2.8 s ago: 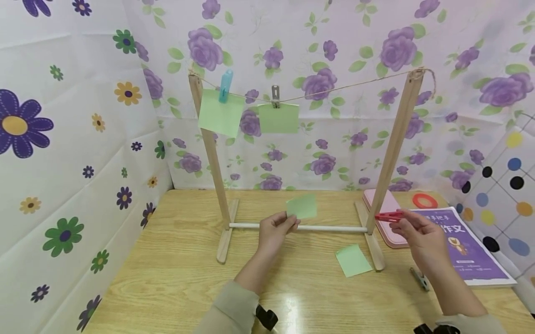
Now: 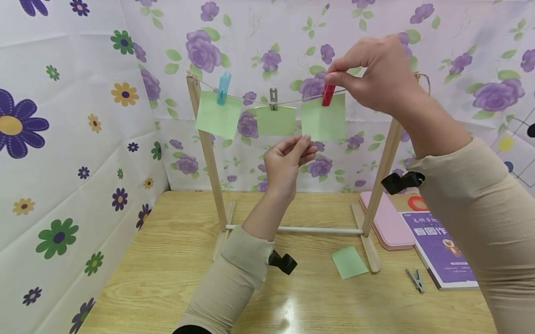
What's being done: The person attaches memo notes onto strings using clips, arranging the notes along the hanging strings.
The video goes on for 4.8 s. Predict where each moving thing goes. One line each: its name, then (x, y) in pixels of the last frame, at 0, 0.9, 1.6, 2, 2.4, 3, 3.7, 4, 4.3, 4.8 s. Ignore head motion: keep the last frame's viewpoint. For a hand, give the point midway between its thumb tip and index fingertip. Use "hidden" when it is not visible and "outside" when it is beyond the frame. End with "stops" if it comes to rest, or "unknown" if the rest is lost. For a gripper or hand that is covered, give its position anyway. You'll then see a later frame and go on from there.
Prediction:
left hand: (305, 138) (307, 141) (306, 141) (307, 139) (306, 140) (309, 156) (333, 250) (334, 254) (337, 262) (333, 259)
right hand: (323, 77) (321, 89) (321, 77) (347, 111) (353, 163) (364, 198) (385, 247) (400, 267) (403, 281) (406, 277)

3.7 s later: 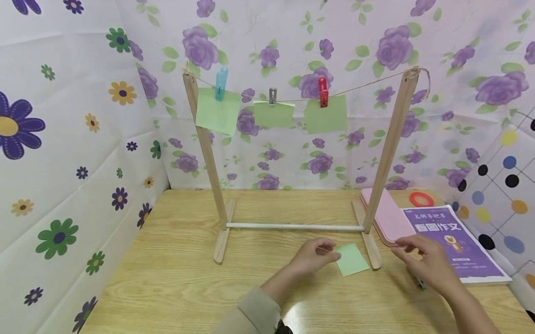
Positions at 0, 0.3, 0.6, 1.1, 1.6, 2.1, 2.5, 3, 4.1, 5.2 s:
green memo note: (352, 260) (352, 260) (352, 261) (353, 258) (348, 258) (335, 245) (336, 220) (339, 207) (359, 170) (381, 123)
gray clothespin: (417, 278) (417, 278) (417, 277) (415, 273) (413, 272) (414, 262) (416, 238) (423, 220) (434, 140) (403, 71)
left hand: (333, 247) (335, 251) (337, 260) (334, 257) (335, 257) (324, 244) (324, 221) (323, 208) (339, 182) (356, 141)
right hand: (385, 244) (401, 264) (404, 278) (407, 274) (403, 271) (398, 256) (403, 235) (413, 216) (436, 137) (405, 56)

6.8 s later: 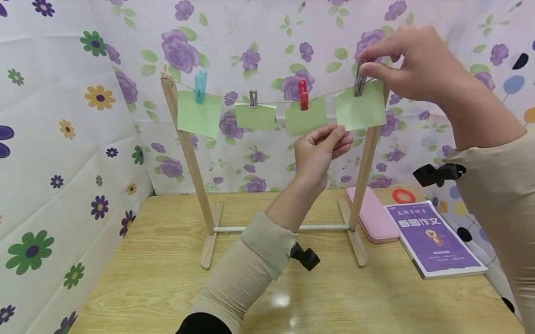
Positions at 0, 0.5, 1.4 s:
left hand: (339, 128) (338, 130) (344, 138)
right hand: (357, 71) (356, 68) (395, 43)

